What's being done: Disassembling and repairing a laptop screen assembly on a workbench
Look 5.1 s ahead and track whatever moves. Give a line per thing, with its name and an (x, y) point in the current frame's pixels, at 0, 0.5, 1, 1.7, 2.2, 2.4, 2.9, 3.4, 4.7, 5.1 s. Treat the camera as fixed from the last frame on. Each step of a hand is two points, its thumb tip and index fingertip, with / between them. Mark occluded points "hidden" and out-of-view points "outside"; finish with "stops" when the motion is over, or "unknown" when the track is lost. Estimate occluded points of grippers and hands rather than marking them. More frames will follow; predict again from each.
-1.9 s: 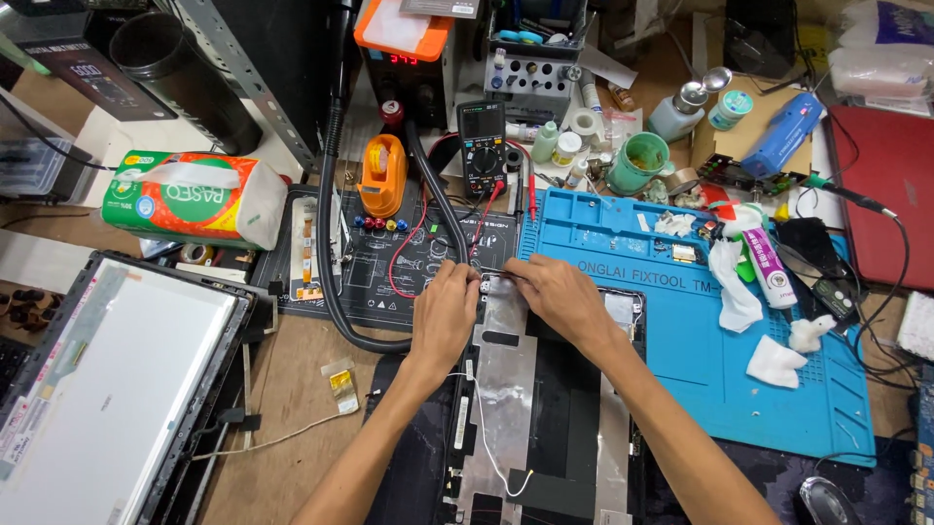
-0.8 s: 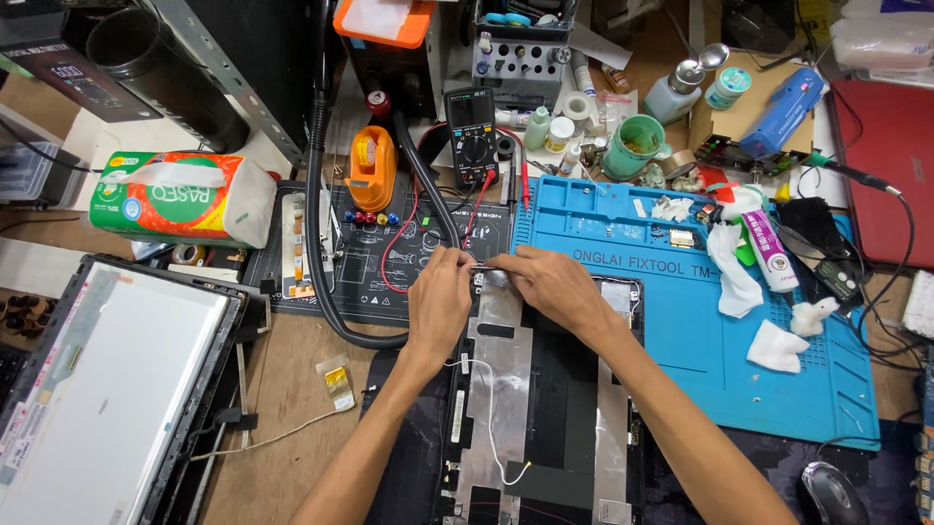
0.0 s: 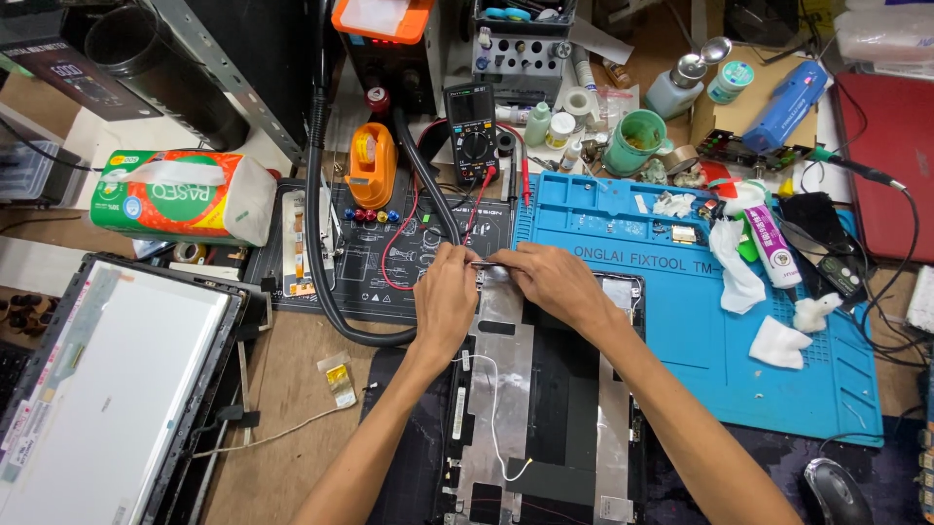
black laptop lid with foil lining: (543, 397) (545, 398) (544, 399) (536, 367) (502, 374) stops
metal tweezers: hidden hidden (534, 252) (650, 235) (682, 328) (710, 294) (705, 289) (696, 291) (653, 313) (650, 313)
thin white antenna wire: (493, 413) (484, 418) (481, 426) (481, 349) (524, 296) (554, 246) (483, 307) stops
left hand: (470, 266)/(475, 268) (466, 282)/(464, 278) (476, 335)/(448, 355) (513, 277)/(500, 283) (541, 288)/(521, 288) (539, 290)/(532, 264) (598, 306)/(605, 292) (603, 307)/(603, 296) (611, 283)/(613, 281) (609, 289)/(612, 286)
right hand: (511, 268)/(494, 264) (512, 268)/(496, 265) (522, 272)/(536, 265) (622, 251)/(648, 261) (663, 336)/(662, 343) (700, 307)/(683, 278) (693, 286)/(705, 279) (674, 285)/(685, 282) (638, 319)/(634, 295) (642, 322)/(632, 294)

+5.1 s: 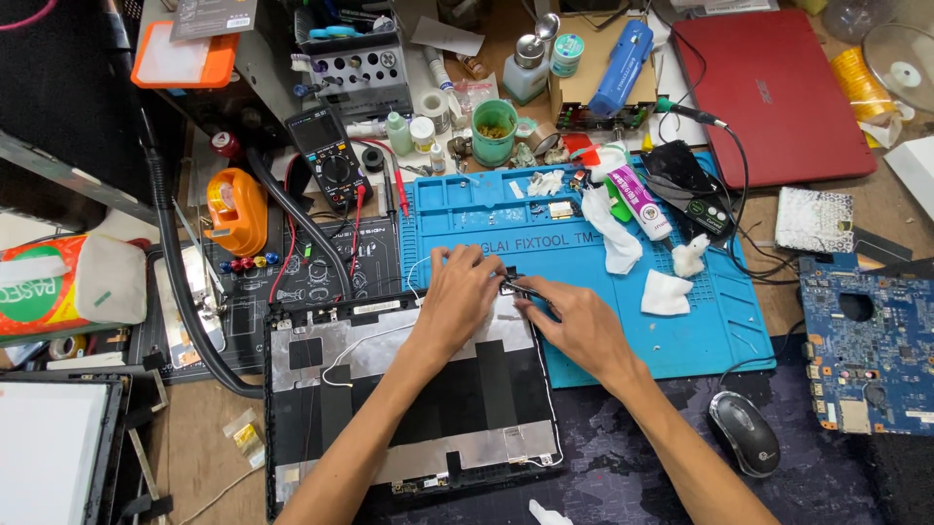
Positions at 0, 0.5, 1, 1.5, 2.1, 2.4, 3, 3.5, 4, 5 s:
black laptop lid with foil lining: (413, 392) (414, 392) (413, 391) (414, 390) (414, 392) (420, 392) (412, 395) (413, 385) (445, 347) (493, 340)
metal tweezers: (533, 298) (533, 294) (533, 294) (538, 291) (540, 290) (540, 289) (536, 289) (541, 269) (620, 248) (582, 250)
thin white antenna wire: (376, 334) (379, 334) (378, 334) (373, 341) (406, 282) (397, 240) (427, 254) (440, 250) (424, 290) (393, 368)
left hand: (499, 281)/(500, 277) (501, 282)/(506, 282) (502, 285)/(508, 276) (500, 269)/(498, 264) (482, 267)/(481, 270) (383, 247)/(380, 241) (415, 296)/(414, 268) (429, 286)/(418, 296) (376, 260)/(383, 269) (399, 308)/(385, 325)
right hand: (527, 308)/(513, 283) (527, 307)/(515, 283) (526, 307)/(526, 282) (526, 303)/(531, 274) (524, 302)/(535, 271) (521, 300)/(535, 275) (519, 300)/(531, 291) (518, 286)/(530, 281) (585, 242)/(587, 240) (553, 263)/(564, 257)

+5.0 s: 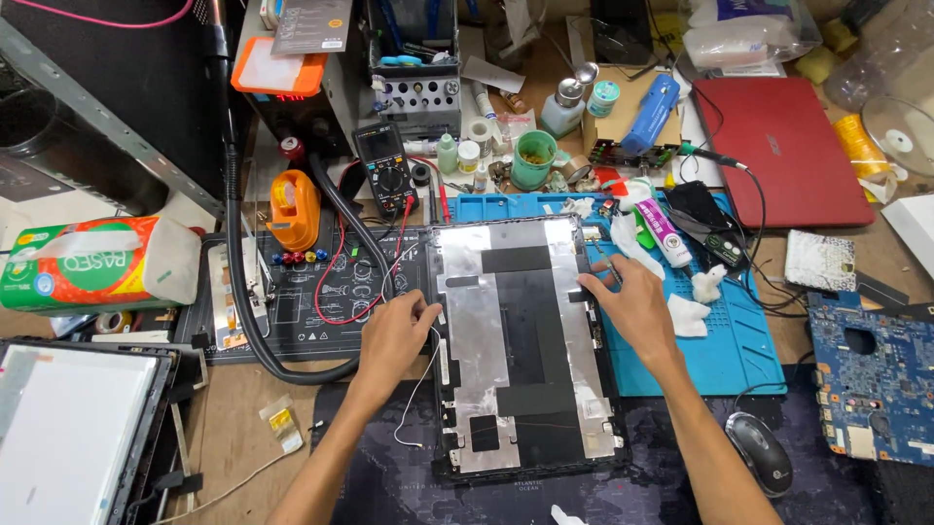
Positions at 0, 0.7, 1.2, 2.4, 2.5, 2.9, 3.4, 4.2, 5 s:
black laptop lid with foil lining: (525, 346) (521, 345) (514, 347) (499, 312) (498, 312) (500, 313) (510, 328) (520, 340) (527, 364)
metal tweezers: (611, 268) (571, 261) (503, 266) (455, 65) (456, 64) hidden hidden hidden hidden
thin white antenna wire: (429, 365) (425, 373) (417, 368) (397, 340) (396, 338) (393, 334) (406, 343) (433, 396) (433, 396)
left hand: (439, 308)/(423, 324) (404, 284)/(396, 307) (401, 228)/(410, 232) (397, 210)/(413, 213) (397, 209)/(413, 212) (396, 211)/(413, 215) (402, 212)/(417, 216) (422, 263)/(414, 239) (456, 293)/(452, 269)
right hand: (585, 279)/(593, 275) (568, 277)/(552, 248) (510, 239)/(511, 230) (429, 91)/(429, 88) (430, 95)/(430, 88) (442, 96)/(433, 68) (472, 235)/(470, 215) (551, 284)/(566, 256) (582, 309)/(593, 296)

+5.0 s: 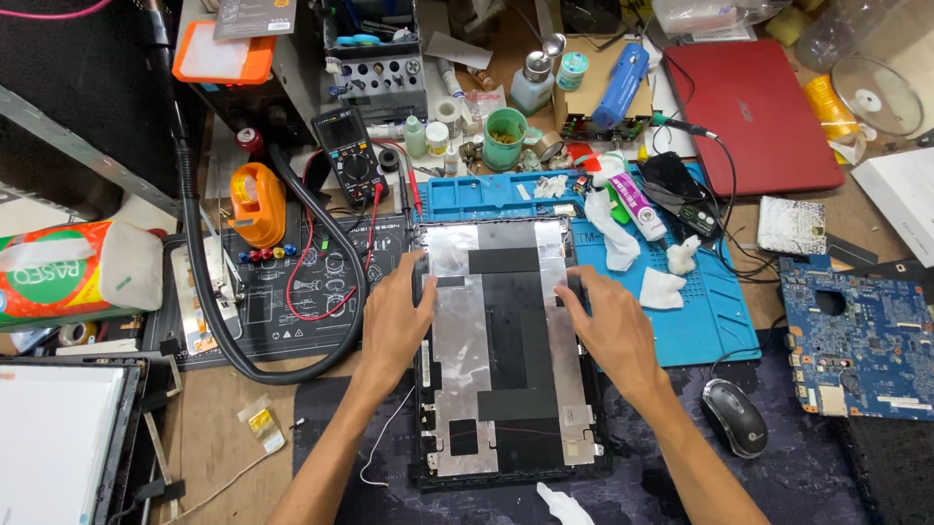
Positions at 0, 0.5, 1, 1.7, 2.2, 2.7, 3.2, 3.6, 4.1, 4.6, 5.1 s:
black laptop lid with foil lining: (506, 347) (511, 348) (508, 345) (508, 345) (508, 345) (508, 345) (508, 345) (508, 345) (506, 349) (512, 333) (501, 295)
long crumpled white tissue: (611, 232) (611, 232) (606, 223) (603, 260) (601, 253) (607, 241) (602, 229) (607, 222) stops
left hand: (431, 281)/(425, 257) (461, 273)/(454, 245) (483, 283)/(483, 268) (494, 278)/(481, 260) (490, 266)/(469, 247) (475, 266)/(465, 243) (474, 269)/(465, 244) (436, 316)/(434, 301) (442, 352)/(446, 330) (437, 341)/(441, 323) (458, 376)/(462, 369)
right hand: (558, 289)/(568, 275) (615, 294)/(567, 260) (610, 243)/(608, 239) (587, 241)/(599, 245) (592, 237)/(597, 241) (599, 235)/(604, 220) (591, 240)/(601, 200) (577, 288)/(586, 271) (562, 308)/(587, 280) (555, 299)/(580, 254) (482, 235)/(481, 192)

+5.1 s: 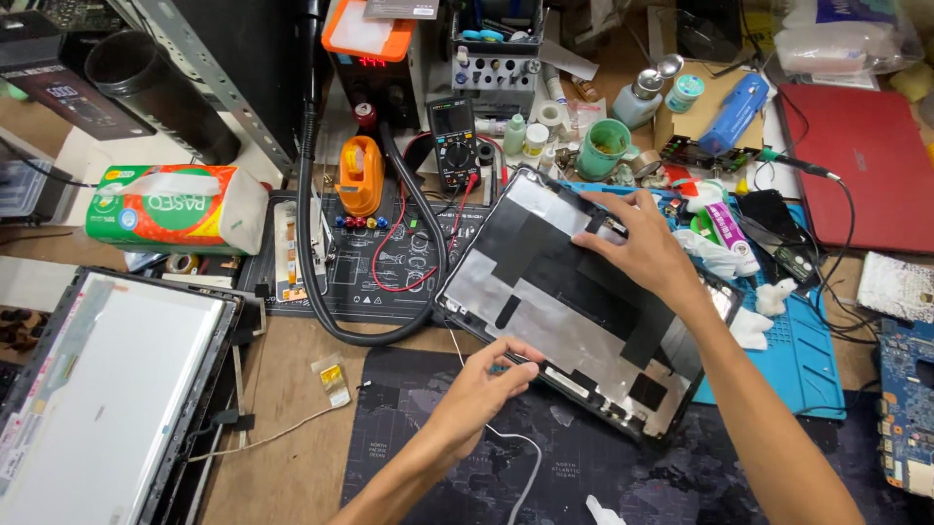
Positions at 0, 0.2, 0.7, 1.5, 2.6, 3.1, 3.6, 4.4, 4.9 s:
black laptop lid with foil lining: (587, 299) (573, 302) (558, 299) stops
laptop LCD panel: (109, 401) (109, 401) (109, 401) (109, 401) (105, 421) (86, 426) (90, 427) (87, 414) (288, 406)
left hand: (536, 368)/(540, 363) (541, 383)/(546, 380) (534, 385)/(543, 385) (315, 314)/(326, 300) (81, 339)/(65, 331) (65, 334)/(53, 328) (52, 317)/(57, 328) (49, 282)/(69, 300) (292, 259)/(304, 275)
right hand: (577, 237)/(581, 196) (544, 241)/(538, 205) (521, 246)/(513, 210) (325, 282)/(310, 278) (179, 373)/(191, 355) (161, 385)/(181, 359) (166, 384)/(180, 358) (196, 446)/(128, 455) (307, 442)/(290, 453)

